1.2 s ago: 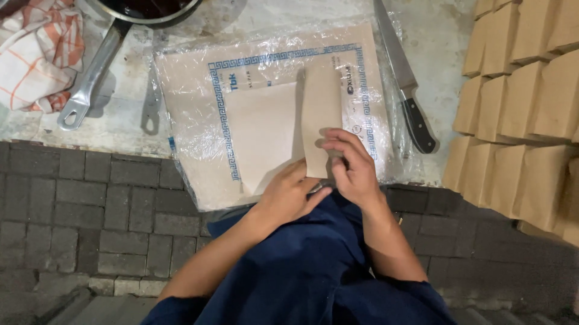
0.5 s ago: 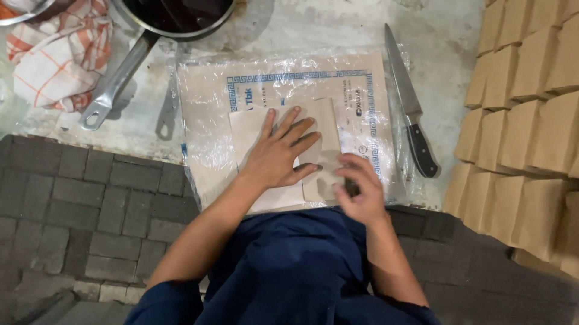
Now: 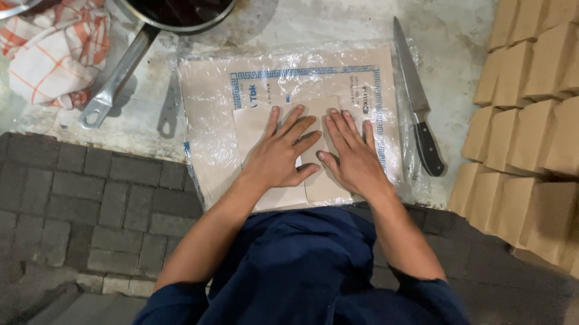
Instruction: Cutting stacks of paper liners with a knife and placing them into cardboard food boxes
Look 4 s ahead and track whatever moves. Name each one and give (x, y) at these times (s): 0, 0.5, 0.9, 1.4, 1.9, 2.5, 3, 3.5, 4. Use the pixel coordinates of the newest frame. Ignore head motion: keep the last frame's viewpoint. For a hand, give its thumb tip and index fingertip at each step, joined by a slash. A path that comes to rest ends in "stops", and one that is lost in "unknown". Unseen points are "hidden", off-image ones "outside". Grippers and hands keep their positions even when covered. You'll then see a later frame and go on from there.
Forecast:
folded stack of tan paper liners: (291, 152) (291, 150) (291, 147) (291, 148) (289, 143) (289, 143) (289, 145) (297, 135) (298, 131)
large black-handled kitchen knife: (417, 97) (417, 97) (417, 97) (417, 97) (417, 97) (417, 97) (417, 97) (419, 107) (401, 186)
left hand: (321, 167)/(320, 134) (320, 166)/(319, 132) (321, 167)/(319, 133) (319, 167)/(315, 132) (317, 166)/(315, 132) (316, 163)/(313, 131) (314, 166)/(310, 132) (327, 171)/(324, 119) (318, 169)/(318, 150)
right hand: (319, 153)/(327, 118) (320, 144)/(329, 107) (309, 158)/(329, 106) (309, 158)/(326, 107) (308, 155)/(327, 107) (306, 160)/(325, 118) (339, 241)/(342, 201) (412, 150)/(439, 128) (399, 238)/(401, 226)

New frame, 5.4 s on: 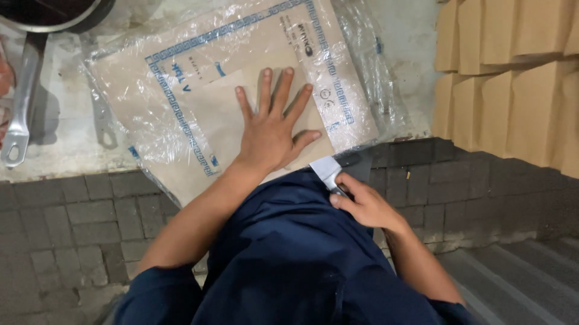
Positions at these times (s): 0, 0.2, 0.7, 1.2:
folded stack of tan paper liners: (260, 128) (258, 122) (259, 114) (265, 126)
large black-handled kitchen knife: (320, 162) (324, 158) (330, 143) (332, 146)

